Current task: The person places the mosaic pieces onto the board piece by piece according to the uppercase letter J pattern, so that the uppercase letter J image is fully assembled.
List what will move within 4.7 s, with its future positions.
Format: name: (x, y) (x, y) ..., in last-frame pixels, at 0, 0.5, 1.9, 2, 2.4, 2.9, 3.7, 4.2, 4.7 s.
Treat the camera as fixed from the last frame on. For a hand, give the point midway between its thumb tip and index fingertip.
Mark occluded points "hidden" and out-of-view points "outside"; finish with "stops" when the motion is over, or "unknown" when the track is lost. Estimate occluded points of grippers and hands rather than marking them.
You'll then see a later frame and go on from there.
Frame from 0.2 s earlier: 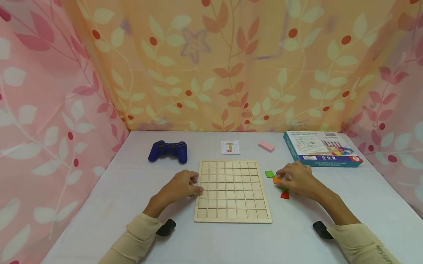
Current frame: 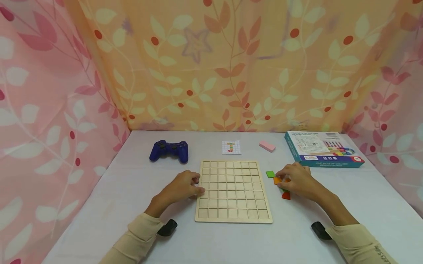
orange square tile: (278, 180) (274, 178) (222, 170) stops
right hand: (276, 183) (273, 181) (221, 172) (220, 172) (221, 173) (241, 172) (292, 177) (297, 179) (295, 178)

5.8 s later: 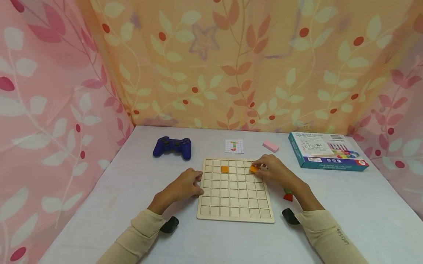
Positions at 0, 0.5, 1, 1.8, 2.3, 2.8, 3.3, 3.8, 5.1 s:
orange square tile: (254, 169) (242, 169) stops
green square tile: hidden hidden hidden hidden (272, 174) (274, 174) (271, 172) (259, 169) (233, 169)
right hand: (253, 170) (242, 171) (241, 171) (256, 169) (268, 174) (273, 176) (270, 174) (258, 171) (232, 171)

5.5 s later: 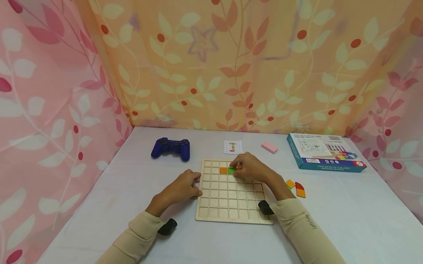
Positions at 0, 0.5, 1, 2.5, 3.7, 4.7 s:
orange square tile: (290, 183) hidden hidden (286, 181) (236, 177) (231, 177)
right hand: (231, 172) (247, 172) (272, 178) (283, 184) (234, 179) (231, 181)

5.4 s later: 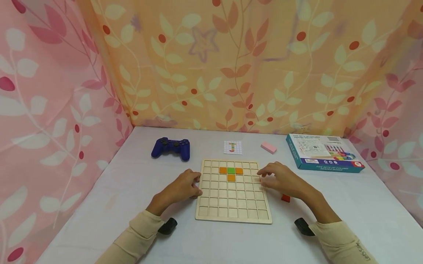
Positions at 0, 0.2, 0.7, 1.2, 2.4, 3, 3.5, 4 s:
orange square tile: hidden hidden hidden (300, 192) (298, 193) (270, 187) (247, 184) (234, 185)
right hand: (259, 181) (269, 183) (287, 190) (296, 194) (296, 196) (267, 189) (244, 187) (232, 187)

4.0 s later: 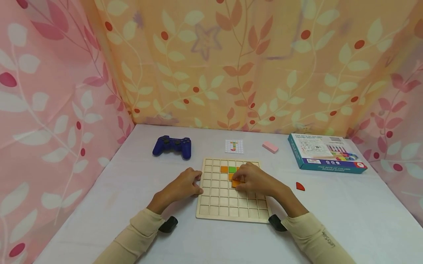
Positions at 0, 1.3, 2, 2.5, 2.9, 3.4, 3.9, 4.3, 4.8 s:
orange square tile: (235, 184) (233, 184) (232, 184) (232, 184) (232, 184) (235, 183) (267, 180) (273, 182) (273, 182)
right hand: (233, 186) (243, 184) (234, 187) (234, 187) (234, 188) (237, 186) (268, 183) (276, 185) (285, 190)

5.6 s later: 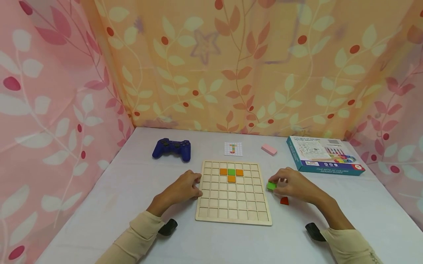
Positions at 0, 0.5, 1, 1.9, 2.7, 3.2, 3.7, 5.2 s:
orange square tile: hidden hidden hidden hidden (272, 184) (270, 183) (255, 185) (233, 195)
green square tile: (271, 186) (244, 183) (233, 185) stops
right hand: (270, 188) (243, 186) (232, 188) (249, 186) (271, 186) (268, 186) (253, 187) (237, 196)

